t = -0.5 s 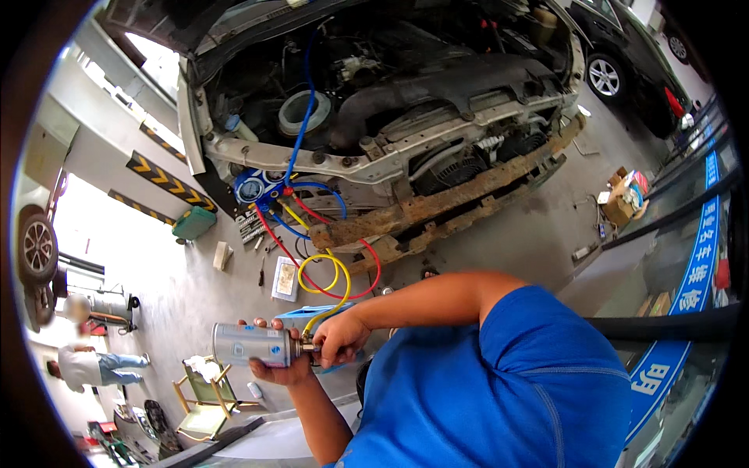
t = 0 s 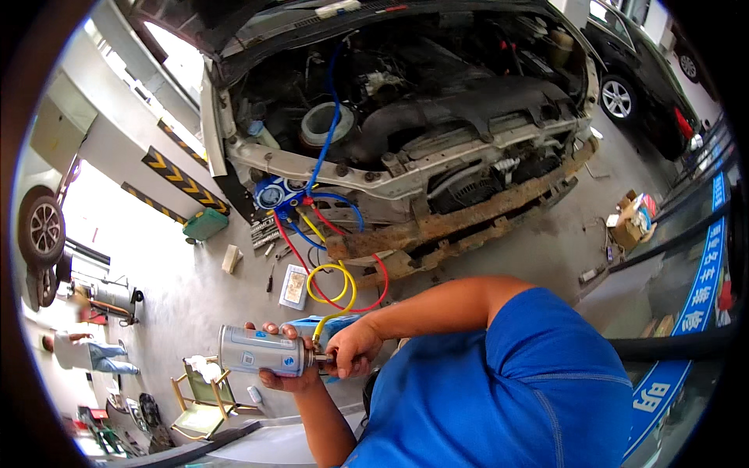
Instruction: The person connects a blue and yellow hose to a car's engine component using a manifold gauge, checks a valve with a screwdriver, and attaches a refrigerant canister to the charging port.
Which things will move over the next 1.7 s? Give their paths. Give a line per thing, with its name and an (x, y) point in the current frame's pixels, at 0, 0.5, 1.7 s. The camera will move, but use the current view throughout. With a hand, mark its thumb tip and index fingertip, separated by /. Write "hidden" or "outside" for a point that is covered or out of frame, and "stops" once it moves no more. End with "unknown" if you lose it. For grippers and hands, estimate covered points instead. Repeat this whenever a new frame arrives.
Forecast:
silver refrigerant canister: (263, 352) (262, 354) (239, 367)
can tap valve with red knob: (323, 358) (321, 359) (295, 349)
yellow charging hose: (343, 289) (343, 287) (310, 307)
left hand: (257, 368)/(251, 328) (256, 372)/(244, 328) (236, 378)/(234, 346)
right hand: (324, 360)/(324, 350) (335, 370)/(338, 369) (294, 352)/(298, 346)

